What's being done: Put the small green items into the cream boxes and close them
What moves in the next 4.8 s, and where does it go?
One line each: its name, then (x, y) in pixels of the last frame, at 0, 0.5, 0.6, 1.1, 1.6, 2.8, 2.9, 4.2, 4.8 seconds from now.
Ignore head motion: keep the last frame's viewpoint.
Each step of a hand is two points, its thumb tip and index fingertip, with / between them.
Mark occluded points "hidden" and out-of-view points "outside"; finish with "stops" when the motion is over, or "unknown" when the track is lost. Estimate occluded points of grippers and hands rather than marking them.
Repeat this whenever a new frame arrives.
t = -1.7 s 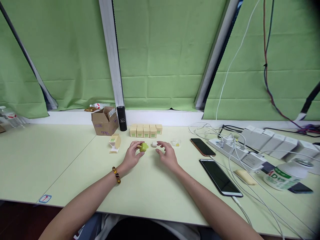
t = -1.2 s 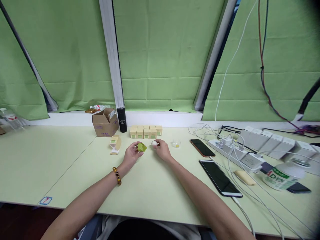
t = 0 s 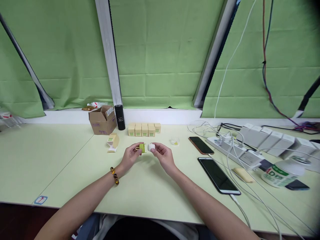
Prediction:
small white insert: (151, 147) (149, 150) (150, 150) (150, 150) (150, 151) (146, 153) stops
left hand: (142, 149)/(144, 144) (146, 152)/(147, 146) (146, 153)/(147, 146) (146, 153)/(148, 146) (149, 156)/(147, 144) (148, 153)/(148, 151) (148, 152)/(149, 151) (149, 152)/(148, 155) (144, 150)/(147, 146)
right hand: (151, 148)/(151, 145) (148, 151)/(147, 149) (148, 151)/(147, 149) (149, 150)/(147, 149) (148, 151)/(148, 147) (149, 155)/(145, 150) (150, 156)/(145, 150) (148, 155)/(143, 148) (147, 155)/(148, 144)

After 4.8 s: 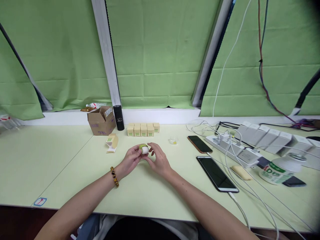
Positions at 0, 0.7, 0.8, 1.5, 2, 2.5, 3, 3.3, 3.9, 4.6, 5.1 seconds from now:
small green plastic holder: (143, 147) (137, 144) (137, 144) (136, 142) (143, 147) (145, 150) (147, 149) (145, 146) (146, 148) (151, 146) (151, 148)
small white insert: (145, 151) (140, 144) (140, 144) (139, 143) (147, 149) hidden hidden hidden hidden hidden hidden
clear plastic cover: (173, 141) (173, 141) (172, 140) (150, 150) (150, 151) (149, 153) (150, 152) (146, 151) (147, 151) (152, 149) (150, 153)
small cream box: (112, 142) (112, 142) (112, 142) (112, 142) (112, 142) (112, 142) (112, 142) (112, 142) (112, 142) (112, 142) (124, 141)
left hand: (143, 150)/(146, 146) (141, 149)/(136, 141) (141, 149)/(136, 140) (138, 144)/(135, 138) (144, 152)/(141, 144) (146, 155)/(144, 147) (148, 155)/(141, 146) (144, 150)/(139, 145) (144, 150)/(142, 148) (137, 146)/(137, 146) (118, 141)/(112, 132)
right hand: (145, 155)/(147, 144) (166, 145)/(169, 142) (165, 146)/(167, 142) (153, 145)/(155, 147) (146, 157)/(149, 148) (146, 158)/(148, 149) (146, 155)/(151, 147) (146, 155)/(150, 145) (144, 156)/(146, 143) (156, 144)/(152, 146) (150, 152)/(152, 145)

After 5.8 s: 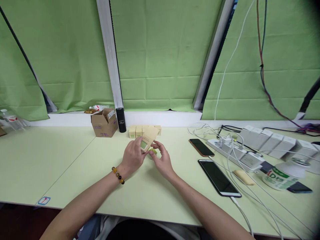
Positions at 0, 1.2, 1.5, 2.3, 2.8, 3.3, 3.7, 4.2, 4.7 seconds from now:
small cream box: (148, 140) (139, 141) (144, 148) (147, 147) (149, 148) (146, 146) (145, 146) (146, 145) (144, 141)
left hand: (148, 151)/(144, 138) (138, 146)/(132, 135) (141, 147)/(138, 140) (145, 152)/(145, 147) (150, 163)/(147, 143) (145, 153)/(143, 146) (144, 152)/(142, 148) (145, 152)/(143, 150) (143, 152)/(142, 142)
right hand: (149, 151)/(154, 142) (154, 156)/(155, 145) (152, 157)/(147, 147) (151, 153)/(149, 145) (153, 150)/(152, 143) (152, 154)/(149, 146) (150, 157)/(148, 147) (150, 154)/(148, 147) (148, 163)/(144, 149)

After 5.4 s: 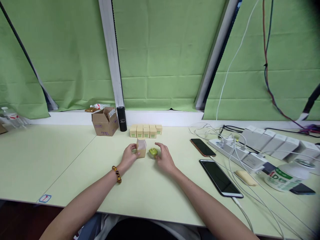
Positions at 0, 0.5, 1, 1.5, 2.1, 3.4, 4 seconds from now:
small green plastic holder: (153, 152) (153, 151) (158, 144) (154, 148) (149, 155) (150, 158) (150, 158)
clear plastic cover: (153, 155) (152, 155) (154, 145) (152, 150) hidden hidden hidden
small cream box: (142, 149) (143, 151) (147, 155) (150, 158) stops
left hand: (140, 153)/(138, 146) (141, 148)/(140, 144) (145, 152)/(145, 145) (143, 154)/(147, 146) (143, 156)/(147, 147) (143, 151)/(146, 146) (147, 154)/(146, 147)
right hand: (159, 157)/(155, 144) (157, 157)/(153, 146) (158, 149)/(163, 141) (154, 152)/(158, 145) (152, 158)/(150, 154) (156, 151)/(156, 147) (153, 152)/(155, 147)

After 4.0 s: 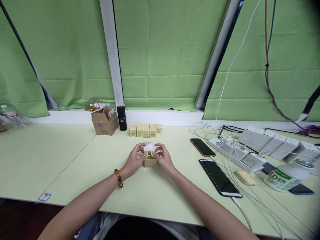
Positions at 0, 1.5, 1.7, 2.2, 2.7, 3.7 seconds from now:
left hand: (147, 153)/(146, 146) (143, 156)/(146, 153) (145, 157)/(147, 155) (144, 157)/(145, 157) (144, 158)/(145, 159) (138, 154)/(143, 149)
right hand: (153, 152)/(155, 146) (154, 153)/(152, 154) (153, 156)/(152, 157) (155, 157)/(153, 159) (155, 159)/(153, 160) (161, 152)/(159, 145)

